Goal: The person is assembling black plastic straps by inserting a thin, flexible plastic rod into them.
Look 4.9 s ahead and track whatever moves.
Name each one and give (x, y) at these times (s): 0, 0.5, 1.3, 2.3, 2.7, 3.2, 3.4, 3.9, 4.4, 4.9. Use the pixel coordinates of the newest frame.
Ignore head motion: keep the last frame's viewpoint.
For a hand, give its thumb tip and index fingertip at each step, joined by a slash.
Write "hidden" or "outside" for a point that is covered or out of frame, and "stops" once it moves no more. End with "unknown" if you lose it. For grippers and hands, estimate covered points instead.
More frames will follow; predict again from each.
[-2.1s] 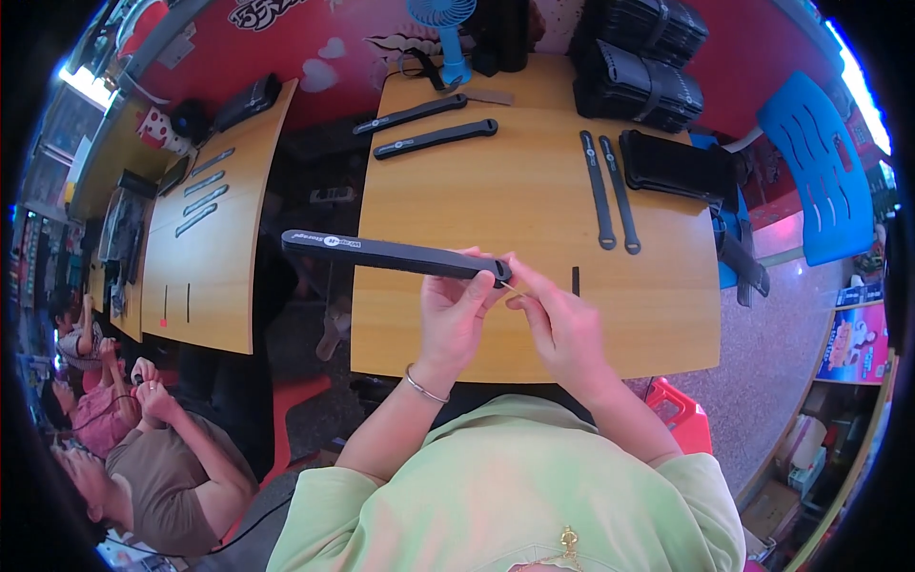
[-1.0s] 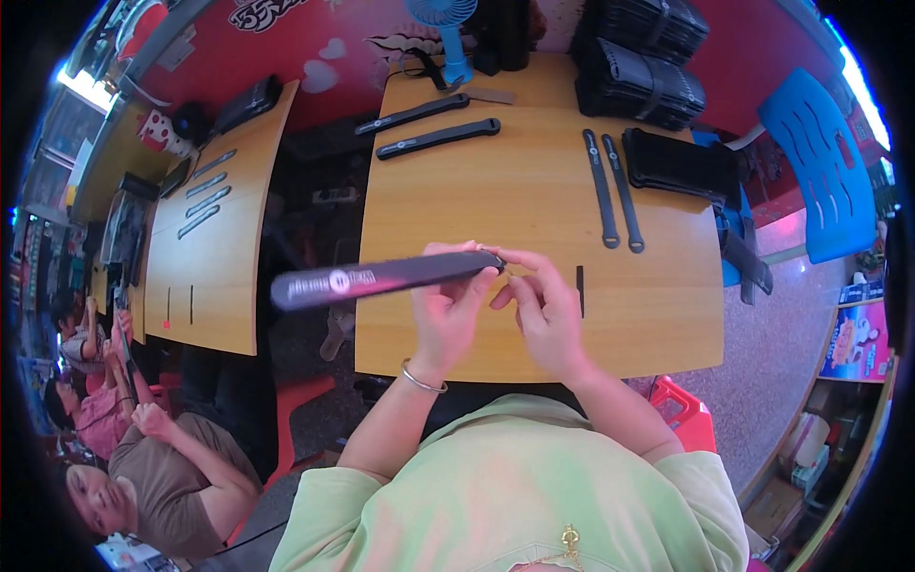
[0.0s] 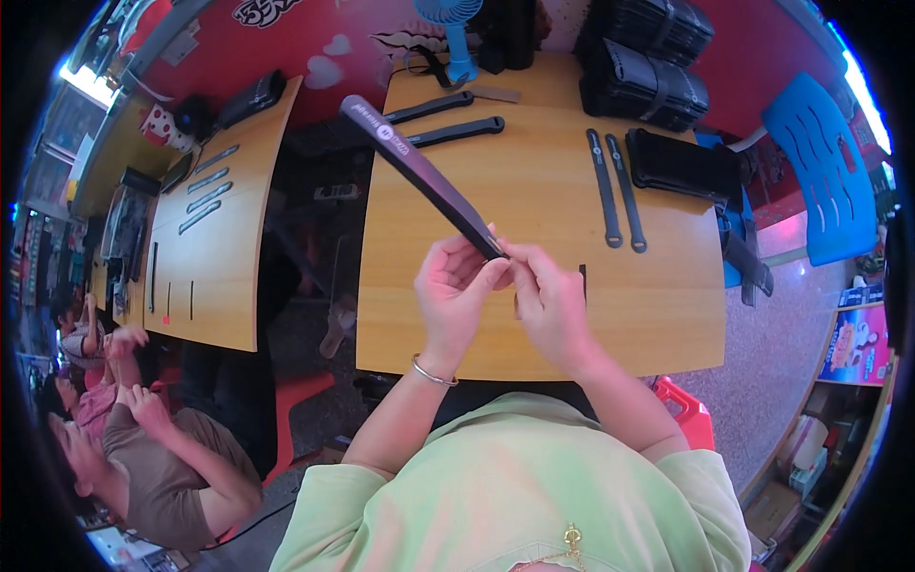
stack of black straps: (426, 177) (458, 162) (491, 212) (510, 214) (463, 291) (382, 271) (385, 261) (412, 231) (441, 240) (386, 245)
thin toothpick-like rod: (497, 249) (511, 252) (508, 271) (513, 275) (705, 168) (641, 200) (619, 211) (574, 233) (590, 233) (503, 298)
single black strap: hidden hidden (495, 201) (515, 210) (607, 221) (581, 96) (578, 97) (572, 174) (582, 176) (584, 186)
left hand: (498, 254)/(484, 232) (508, 263)/(500, 231) (503, 296)/(514, 272) (508, 281)/(515, 276) (436, 333)/(440, 333) (364, 316)/(388, 320) (367, 296)/(406, 301) (410, 268)/(440, 264) (464, 280)/(489, 256) (472, 275)/(457, 242)
right hand: (515, 262)/(509, 246) (525, 261)/(516, 249) (548, 282)/(530, 260) (532, 280)/(529, 259) (663, 177)/(661, 172) (651, 68)/(650, 58) (614, 121)/(610, 112) (580, 235)/(584, 221) (590, 233)/(591, 214) (535, 308)/(516, 269)

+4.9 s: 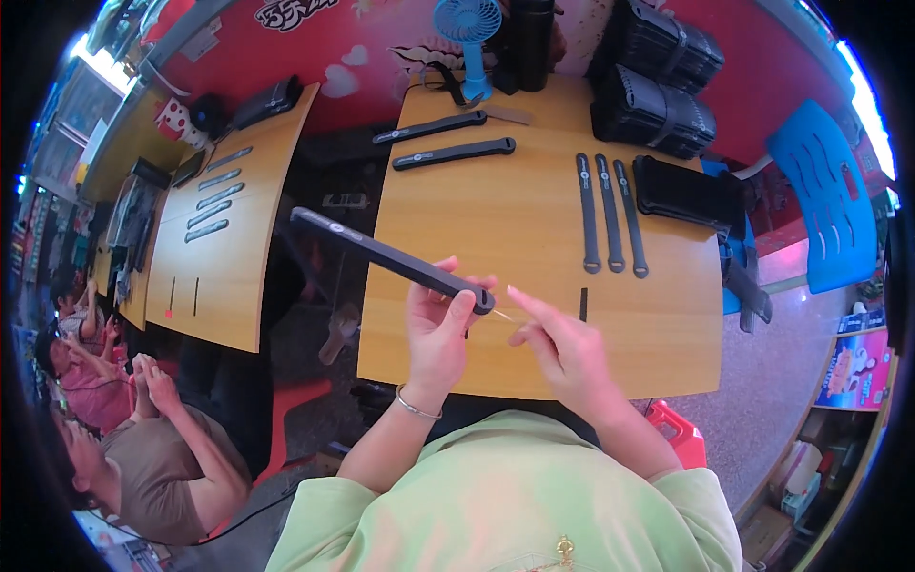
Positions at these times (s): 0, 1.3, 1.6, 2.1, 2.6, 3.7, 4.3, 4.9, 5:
stack of black straps: (393, 259) (423, 357) (426, 369) (399, 347) (404, 206) (458, 187) (455, 199) (460, 269) (438, 258)
thin toothpick-like rod: (505, 316) (496, 288) (489, 290) (489, 281) hidden (499, 270) (498, 268) (492, 302) (501, 296)
single black strap: hidden hidden hidden hidden hidden hidden hidden (456, 258) (437, 254)
left hand: (475, 293)/(462, 259) (490, 286)/(467, 269) (485, 286)/(467, 277) (482, 287)/(452, 271) (477, 260)/(458, 234) (499, 280)/(496, 236) (504, 286)/(503, 293) (490, 287)/(492, 264) (465, 270)/(468, 257)
right hand: (535, 327)/(518, 289) (504, 299)/(501, 264) (504, 299)/(494, 278) (499, 291)/(496, 256) (498, 282)/(493, 263) (522, 275)/(510, 260) (523, 272)/(513, 259) (539, 310)/(514, 286) (542, 311)/(534, 281)

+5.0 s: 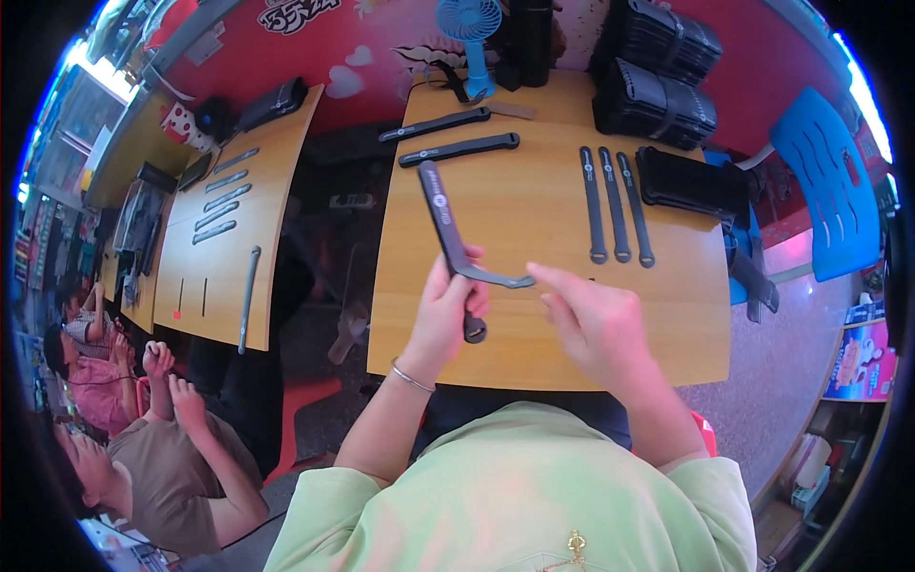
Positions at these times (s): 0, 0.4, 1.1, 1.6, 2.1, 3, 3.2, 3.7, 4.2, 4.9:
stack of black straps: (450, 249) (463, 251) (421, 303) (457, 151) (469, 142) (456, 226) (438, 225) (431, 232) (404, 246) (391, 280)
thin toothpick-like rod: (514, 284) (546, 262) (718, 88) (635, 175) (567, 241) (573, 238) (543, 282) (529, 287) (515, 291) (513, 289)
single black strap: (450, 243) (464, 245) (618, 130) (571, 180) (567, 192) stops
left hand: (477, 261)/(480, 249) (486, 265)/(489, 252) (434, 338)/(440, 332) (456, 171)/(449, 154) (461, 153)/(461, 136) (458, 235)/(478, 229) (440, 231)/(462, 215) (502, 275)/(503, 242) (492, 272)/(480, 241) (496, 278)/(475, 248)
right hand: (554, 299)/(545, 268) (527, 289)/(529, 246) (680, 93)/(677, 88) (590, 201)/(583, 191) (570, 251)/(578, 238) (575, 248)/(577, 228) (535, 296)/(534, 263) (526, 307)/(526, 271) (533, 308)/(525, 263) (533, 305)/(526, 259)

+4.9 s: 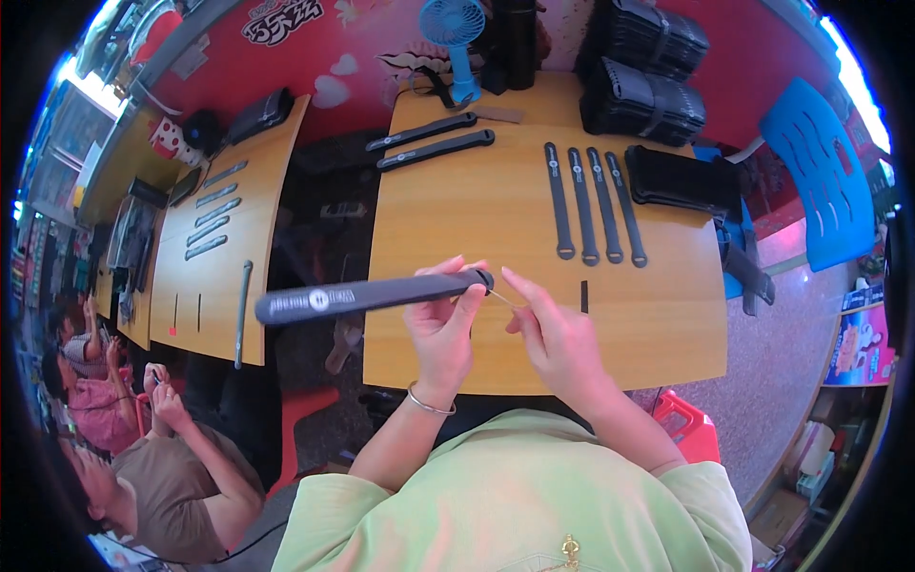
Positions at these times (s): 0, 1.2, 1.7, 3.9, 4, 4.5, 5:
stack of black straps: (379, 295) (401, 208) (424, 209) (482, 282) (492, 292) (431, 305) (372, 307)
thin toothpick-like rod: (502, 297) (478, 263) (488, 270) hidden hidden (634, 88) (588, 153)
single black strap: hidden hidden hidden (483, 290) (493, 307) (553, 175) (579, 101)
left hand: (484, 287)/(462, 258) (481, 273)/(466, 259) (489, 281)/(476, 265) (493, 307)/(507, 291) (495, 322)/(511, 306) (422, 337)/(432, 332) (385, 335)/(391, 330)
right hand: (523, 313)/(514, 267) (496, 287)/(494, 259) (509, 284)/(496, 266) (516, 288)/(512, 274) (535, 271)/(532, 268) (604, 108)/(601, 109) (641, 79)/(641, 73)

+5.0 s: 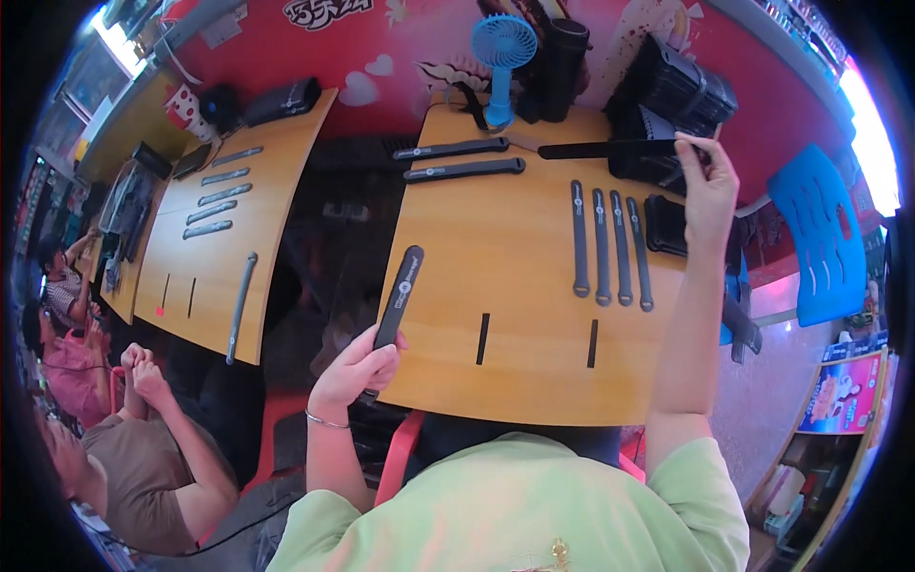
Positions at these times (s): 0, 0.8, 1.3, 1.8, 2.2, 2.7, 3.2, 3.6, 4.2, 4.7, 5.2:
stack of black straps: (389, 320) (387, 284) (406, 251) (415, 276) (407, 294) (453, 389) (403, 321) (415, 316) (426, 327) (439, 316) (420, 304)
thin toothpick-like rod: (622, 199) (550, 263) (525, 308) (518, 327) (524, 320) (510, 316) (501, 301) (500, 299) (505, 303) (512, 283) (512, 286)
single black strap: (579, 237) (553, 222) (560, 232) stops
left hand: (399, 350)/(406, 346) (387, 288)/(416, 284) (419, 261)/(433, 229) (487, 301)/(462, 256) (506, 308)/(482, 276) (509, 315)/(501, 304) (483, 293)/(467, 265) (484, 282)/(471, 258) (496, 283)/(487, 265) (501, 279)/(496, 267) (493, 274)/(495, 261)
right hand: (683, 138)/(683, 132) (556, 275)/(562, 256) (545, 317)/(533, 292) (535, 339)/(533, 299) (541, 335)/(538, 294) (525, 323)/(514, 291) (513, 313)/(514, 270) (515, 308)/(507, 295) (523, 297)/(528, 267) (524, 290)/(530, 259) (526, 291)/(518, 262)

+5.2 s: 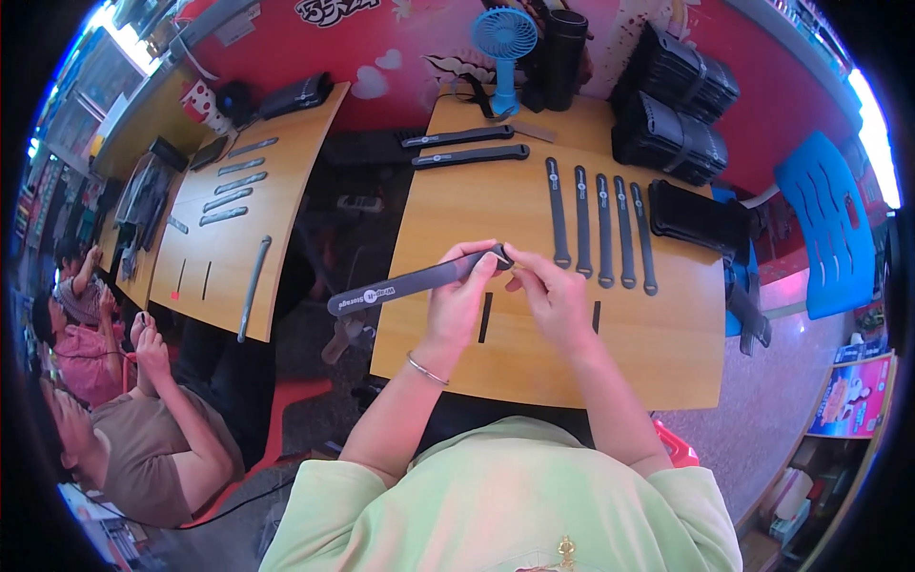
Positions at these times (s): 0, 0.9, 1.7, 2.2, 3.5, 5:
stack of black straps: (422, 280) (490, 165) (460, 201) (477, 256) (391, 241) (377, 277)
thin toothpick-like rod: (510, 263) hidden (514, 256) (492, 272) hidden hidden
single black strap: hidden hidden hidden (475, 242) (399, 251) (570, 175)
left hand: (492, 252)/(495, 239) (521, 259)/(504, 258) (517, 278)/(508, 283) (499, 316)/(492, 301) (427, 258)/(431, 252) (385, 290)/(406, 285)
right hand: (524, 268)/(516, 240) (526, 262)/(516, 250) (543, 266)/(534, 250) (543, 280)/(523, 259) (468, 146)/(468, 132) (612, 176)/(609, 169)

